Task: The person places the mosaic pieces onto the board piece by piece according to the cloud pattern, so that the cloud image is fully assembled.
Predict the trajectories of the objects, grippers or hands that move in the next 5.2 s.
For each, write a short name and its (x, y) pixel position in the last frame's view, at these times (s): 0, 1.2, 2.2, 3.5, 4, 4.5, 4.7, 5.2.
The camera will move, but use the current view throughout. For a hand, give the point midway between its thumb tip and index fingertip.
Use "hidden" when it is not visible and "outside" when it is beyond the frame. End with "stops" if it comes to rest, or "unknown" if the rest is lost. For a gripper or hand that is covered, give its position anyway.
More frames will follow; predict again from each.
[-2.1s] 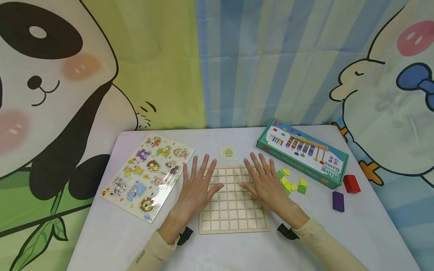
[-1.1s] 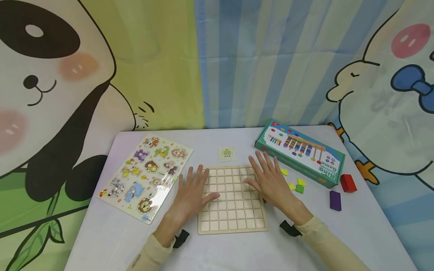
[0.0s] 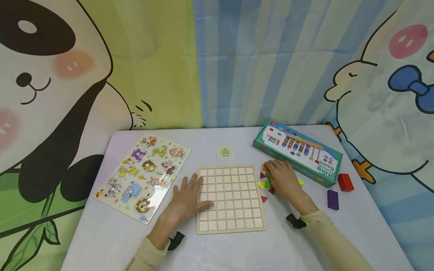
orange square tile: (265, 166) (254, 165) (226, 178) stops
left hand: (205, 191) (200, 201) stops
right hand: (264, 169) (252, 169) (225, 182) (231, 179) (265, 176) (287, 188) stops

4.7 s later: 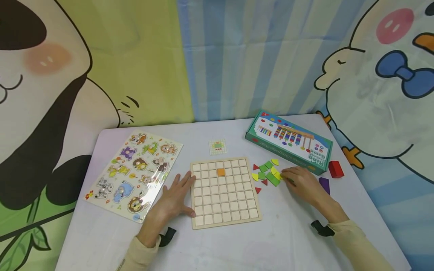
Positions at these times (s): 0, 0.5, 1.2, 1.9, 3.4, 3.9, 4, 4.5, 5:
yellow quarter-circle tile: (281, 176) (282, 175) (254, 164) (230, 171) stops
right hand: (282, 180) (281, 178) (251, 169) (227, 174) (229, 173) (248, 167) (254, 166) (284, 170) (292, 175)

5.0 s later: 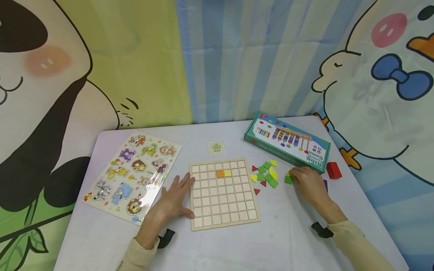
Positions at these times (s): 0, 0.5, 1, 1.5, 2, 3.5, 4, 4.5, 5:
yellow quarter-circle tile: (290, 172) (285, 171) (279, 170) (273, 169) (249, 173) (235, 180) stops
right hand: (290, 176) (287, 176) (286, 176) (272, 172) (244, 175) (236, 184) (236, 186) (252, 171) (269, 164)

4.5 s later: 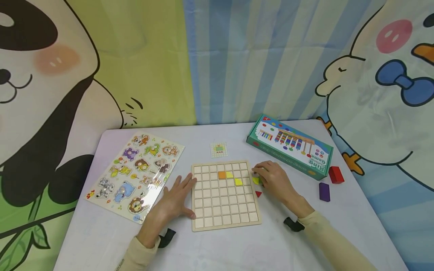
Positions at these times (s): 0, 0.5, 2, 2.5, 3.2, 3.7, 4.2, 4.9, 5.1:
yellow quarter-circle tile: (275, 165) (275, 165) (278, 165) (278, 167) (256, 177) (242, 189) stops
right hand: (254, 173) (271, 166) (278, 167) (275, 168) (253, 177) (240, 191) stops

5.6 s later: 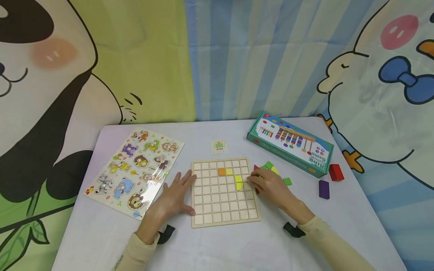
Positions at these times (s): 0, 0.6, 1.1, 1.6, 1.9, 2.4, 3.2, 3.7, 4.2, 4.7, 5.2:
green square tile: (269, 165) (269, 165) (269, 165) (269, 165) (270, 165) (252, 169) (230, 179) stops
right hand: (248, 184) (272, 170) (270, 168) (267, 167) (267, 166) (250, 171) (230, 183) (229, 184) (229, 183) (236, 178) (257, 169)

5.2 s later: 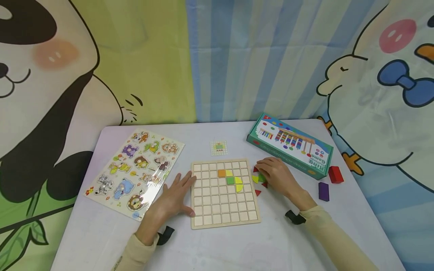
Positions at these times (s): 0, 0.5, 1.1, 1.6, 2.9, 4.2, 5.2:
green square tile: (263, 171) (262, 171) (263, 171) (252, 172) (231, 188) stops
right hand: (257, 170) (263, 173) (264, 175) (253, 177) (231, 194) (250, 181) (286, 187)

